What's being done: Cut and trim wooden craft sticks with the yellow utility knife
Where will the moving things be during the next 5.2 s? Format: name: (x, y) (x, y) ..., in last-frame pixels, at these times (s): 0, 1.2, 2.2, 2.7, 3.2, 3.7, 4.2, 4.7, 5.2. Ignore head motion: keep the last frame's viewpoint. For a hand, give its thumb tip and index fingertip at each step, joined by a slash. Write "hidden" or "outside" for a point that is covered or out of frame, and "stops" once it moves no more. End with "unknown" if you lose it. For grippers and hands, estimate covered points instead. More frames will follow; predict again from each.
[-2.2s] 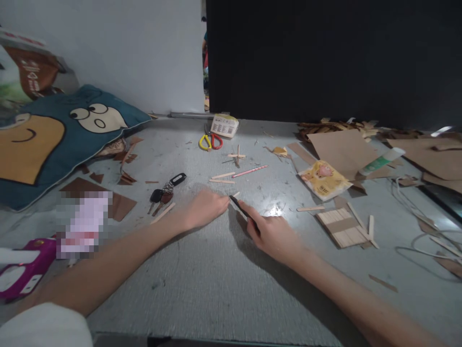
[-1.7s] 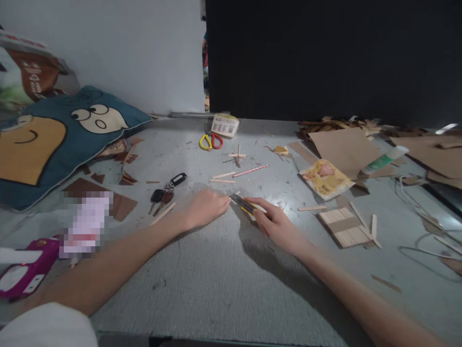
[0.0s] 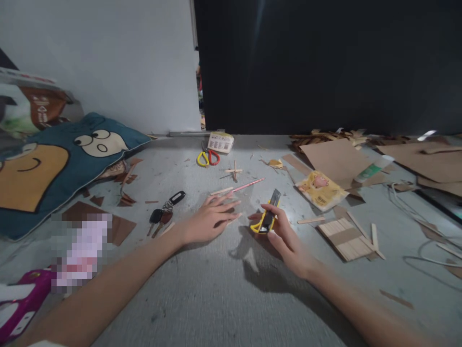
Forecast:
yellow utility knife: (268, 216) (270, 212) (266, 224) (263, 218) (267, 206) (265, 199) (274, 204) stops
left hand: (228, 221)/(243, 219) (240, 224)/(239, 216) (244, 226)/(239, 214) (243, 228)/(242, 214) (245, 229)/(243, 215) (245, 231)/(243, 217) (245, 230)/(242, 213) (246, 232)/(238, 223) (247, 228)/(237, 219)
right hand: (265, 231)/(260, 209) (248, 205)/(244, 204) (246, 216)/(242, 218) (241, 211)/(246, 219) (243, 206)/(246, 212) (246, 203)/(245, 208) (250, 199)/(250, 205) (253, 195)/(251, 202) (253, 196)/(251, 203)

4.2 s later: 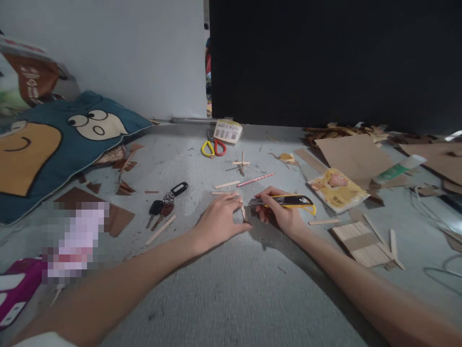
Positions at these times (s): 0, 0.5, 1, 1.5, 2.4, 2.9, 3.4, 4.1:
yellow utility knife: (284, 201) (286, 199) (286, 201) (285, 214) (282, 220) (279, 225) (276, 229) (277, 226)
left hand: (250, 227)/(247, 209) (251, 228)/(243, 219) (252, 225)/(241, 214) (242, 213)/(244, 215) (238, 214)/(239, 224) (240, 214)/(239, 222) (241, 211)/(239, 216) (240, 213)/(241, 216)
right hand: (258, 195)/(257, 201) (262, 191)/(258, 197) (261, 192)/(257, 198) (259, 202)/(256, 207) (256, 210)/(251, 213) (256, 214)/(252, 218) stops

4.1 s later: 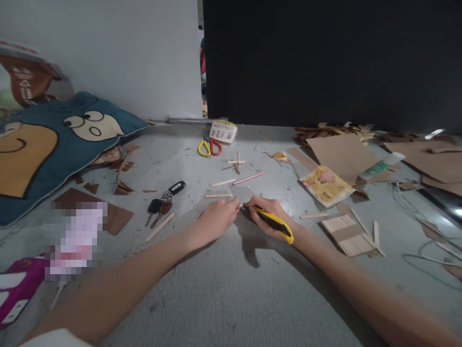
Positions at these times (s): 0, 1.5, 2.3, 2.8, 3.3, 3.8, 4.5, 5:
yellow utility knife: (270, 221) (272, 207) (273, 215) (273, 209) (254, 207) (257, 198) (253, 203) (253, 203)
wooden craft stick: (239, 207) (239, 205) (239, 206) (242, 201) (234, 183) (227, 183) (239, 183) (239, 188)
left hand: (236, 210)/(237, 214) (237, 210)/(236, 215) (237, 209)/(234, 212) (231, 206)/(233, 211) (232, 184)/(232, 198) (229, 185)/(226, 195) (232, 189)/(235, 199) (232, 192)/(237, 198)
right hand: (249, 211)/(250, 214) (248, 201)/(249, 206) (249, 207)/(247, 210) (252, 201)/(248, 195) (250, 204)/(246, 189) (253, 201)/(247, 185) (251, 206)/(241, 192) (252, 206)/(243, 192)

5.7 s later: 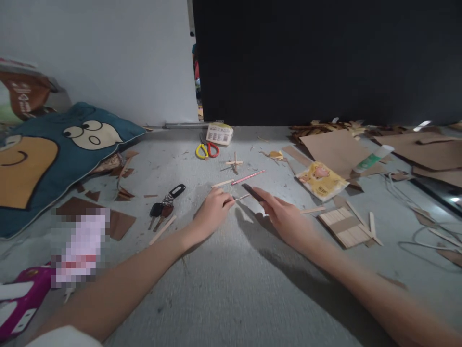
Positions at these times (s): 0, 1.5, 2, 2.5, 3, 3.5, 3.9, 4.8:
yellow utility knife: (261, 200) (251, 214) (252, 215) (254, 216) (253, 215) (251, 212) stops
right hand: (263, 204)/(253, 190) (257, 222)/(245, 202) (256, 222)/(245, 200) (257, 221)/(246, 201) (257, 223)/(245, 201) (257, 222)/(245, 200) stops

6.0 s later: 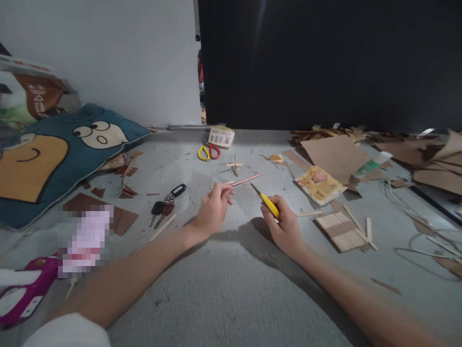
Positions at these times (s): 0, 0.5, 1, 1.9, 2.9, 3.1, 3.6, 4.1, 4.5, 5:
yellow utility knife: (269, 203) (284, 200) (285, 198) (266, 209) (267, 210) (267, 210) (264, 210) (262, 210) stops
wooden craft stick: (230, 188) (255, 203) (252, 202) (245, 196) (249, 202) (249, 202) (247, 197) (243, 198) stops
left hand: (229, 190)/(231, 193) (242, 210)/(244, 215) (248, 206)/(248, 215) (244, 202)/(236, 215) (247, 209)/(242, 224) (247, 210)/(241, 224) (250, 207)/(239, 222) (247, 219)/(235, 220) (250, 210)/(236, 220) (247, 205)/(238, 220)
right hand: (262, 206)/(261, 206) (268, 200)/(265, 205) (268, 197)/(275, 202) (264, 213)/(258, 211) (268, 216)/(259, 212) (268, 216)/(260, 213) (261, 210)/(263, 218) (259, 211)/(264, 221) (259, 211)/(265, 221) (260, 208)/(269, 226)

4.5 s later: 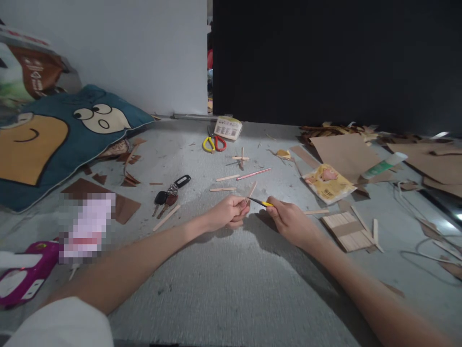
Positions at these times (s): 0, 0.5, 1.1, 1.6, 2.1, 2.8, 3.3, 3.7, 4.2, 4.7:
yellow utility knife: (268, 205) (267, 204) (277, 195) (283, 196) (270, 204) (271, 204) (267, 202) (269, 203) stops
wooden craft stick: (251, 192) (249, 194) (260, 201) (251, 189) (247, 185) (250, 184) (247, 187) (248, 189) stops
left hand: (256, 205)/(241, 214) (253, 199)/(242, 214) (257, 208)/(250, 221) (252, 197)/(247, 211) (248, 193)/(243, 207) (248, 194)/(244, 208) (249, 195)/(242, 208) (250, 200)/(245, 210) (253, 198)/(248, 211) (255, 196)/(247, 210)
right hand: (265, 206)/(270, 216) (267, 203)/(274, 222) (259, 201)/(262, 207) (264, 195)/(265, 203) (265, 204)/(261, 203) (266, 204)/(262, 204) (264, 205)/(267, 210) (264, 201)/(270, 217) (265, 204)/(268, 213) (268, 205)/(265, 208)

